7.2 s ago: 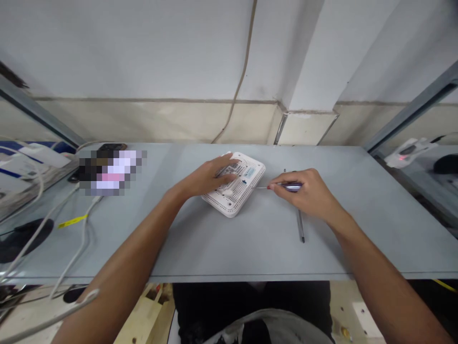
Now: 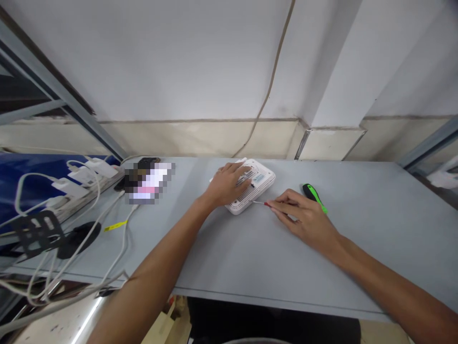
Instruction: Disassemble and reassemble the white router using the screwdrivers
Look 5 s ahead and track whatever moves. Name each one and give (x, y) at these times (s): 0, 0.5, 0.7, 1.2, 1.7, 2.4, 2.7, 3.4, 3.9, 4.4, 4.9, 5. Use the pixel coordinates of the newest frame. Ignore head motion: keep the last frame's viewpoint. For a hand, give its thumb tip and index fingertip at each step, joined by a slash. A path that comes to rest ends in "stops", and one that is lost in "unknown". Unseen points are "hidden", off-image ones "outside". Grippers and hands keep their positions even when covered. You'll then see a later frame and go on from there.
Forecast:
white router shell with antennas: (248, 194) (239, 201) (236, 204) (248, 194) (250, 194) (250, 194) (252, 196) (254, 195) (251, 195) (252, 197) (255, 200) (257, 201)
white vented router cover: (248, 183) (240, 194) (237, 198) (247, 185) (249, 184) (252, 184) (255, 186) (255, 186) (251, 186) (255, 188) (258, 191) (260, 191)
small screwdriver with translucent blue and red handle: (276, 207) (275, 201) (275, 198) (274, 192) (275, 193) (289, 199) (293, 202) (277, 217) (272, 218) (284, 215) (344, 176) (343, 179)

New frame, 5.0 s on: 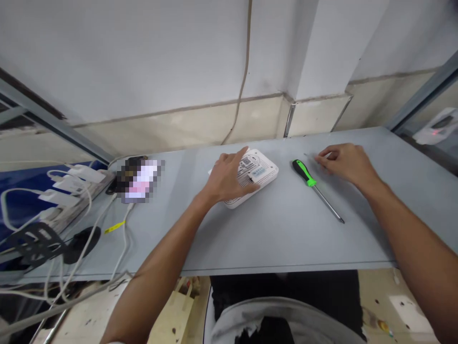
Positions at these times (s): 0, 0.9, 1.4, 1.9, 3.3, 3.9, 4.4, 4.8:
white router shell with antennas: (247, 185) (248, 188) (249, 188) (257, 196) stops
white vented router cover: (248, 176) (249, 180) (249, 178) (256, 188) (242, 179) (244, 170) (246, 175) (248, 180)
small screwdriver with translucent blue and red handle: (322, 151) (313, 165) (309, 171) stops
left hand: (255, 187)/(247, 149) (257, 198)/(256, 163) (256, 195)/(256, 160) (268, 205)/(266, 161) (251, 161)/(262, 170) (226, 141)/(245, 162) (243, 154)/(245, 162) (244, 161)/(238, 168)

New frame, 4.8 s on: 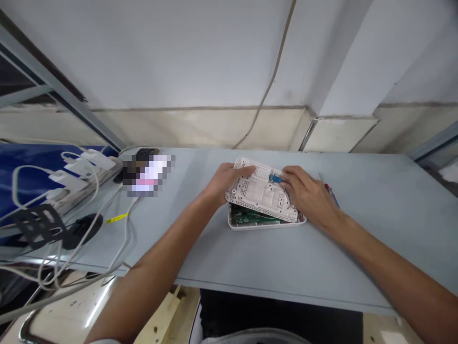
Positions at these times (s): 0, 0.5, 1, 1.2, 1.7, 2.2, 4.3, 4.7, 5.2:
white router shell with antennas: (266, 210) (266, 210) (266, 210) (266, 210) (266, 210) (266, 210) (272, 215) (273, 216) (282, 220)
white vented router cover: (262, 190) (268, 190) (254, 168) (252, 170) (234, 158) (269, 156) (263, 161) stops
left hand: (261, 170)/(253, 175) (264, 172)/(257, 177) (244, 152)/(245, 156) (243, 152)/(242, 155) (226, 141)/(225, 145) (264, 166)/(249, 157) (250, 179)/(256, 182) (270, 184)/(266, 181) (265, 171)/(258, 178)
right hand: (284, 183)/(280, 178) (294, 187)/(287, 186) (290, 197)/(288, 195) (291, 194)/(287, 193) (294, 195)/(290, 196) (278, 149)/(280, 153) (276, 182)/(277, 185) (270, 189)/(274, 183) (271, 191)/(273, 169)

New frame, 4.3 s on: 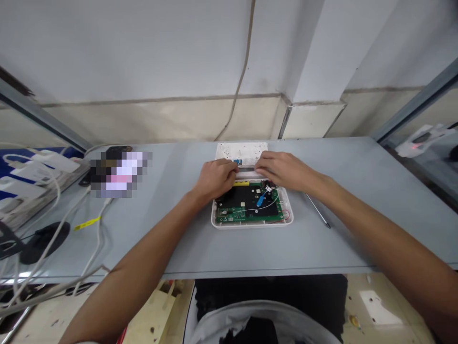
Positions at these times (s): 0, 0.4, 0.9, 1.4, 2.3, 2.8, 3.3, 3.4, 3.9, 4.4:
white router shell with antennas: (252, 204) (250, 205) (255, 207) (247, 204) (251, 197) (246, 197) (244, 196) (244, 195) (251, 195) (252, 197)
small screwdriver with translucent blue and red handle: (310, 172) (310, 172) (310, 172) (310, 172) (310, 172) (310, 172) (312, 176) (320, 178) hidden (254, 249)
left hand: (230, 171)/(237, 174) (250, 174)/(247, 172) (241, 161)/(237, 169) (196, 145)/(190, 165) (190, 146)/(180, 160) (180, 145)/(174, 161) (179, 151)/(174, 163) (179, 149)/(174, 163) (182, 145)/(182, 159) (186, 146)/(184, 158)
right hand: (255, 171)/(257, 174) (250, 179)/(254, 174) (251, 181)/(252, 159) (275, 157)/(284, 167) (314, 136)/(320, 153) (315, 146)/(312, 151) (315, 185)/(315, 177) (326, 183)/(327, 183) (289, 218)/(284, 213) (268, 253)/(266, 243)

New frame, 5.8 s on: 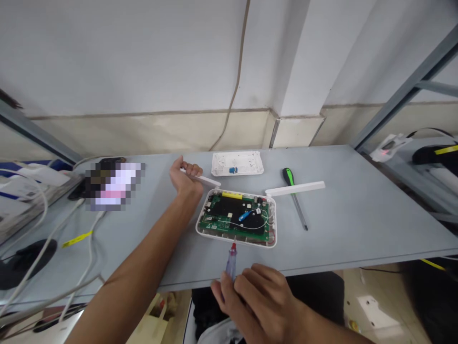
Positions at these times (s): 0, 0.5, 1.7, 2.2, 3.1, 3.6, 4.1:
white router shell with antennas: (238, 218) (243, 200) stops
small screwdriver with translucent blue and red handle: (232, 259) (250, 232) (251, 238) (283, 250) (360, 217) stops
green circuit board: (237, 216) (241, 196) (244, 197) (244, 194) (241, 192) (237, 185) (264, 158)
left hand: (183, 156)/(182, 169) (179, 156)/(178, 167) (241, 218)/(251, 194) (240, 210)/(248, 194) (242, 203)/(251, 186) (211, 147)/(222, 163) (342, 210)/(340, 219)
right hand: (222, 282)/(220, 280) (254, 246)/(249, 253) (254, 249)/(244, 240) (291, 262)/(284, 244) (255, 200)/(246, 180) (256, 185)/(244, 179) (271, 163)/(263, 171)

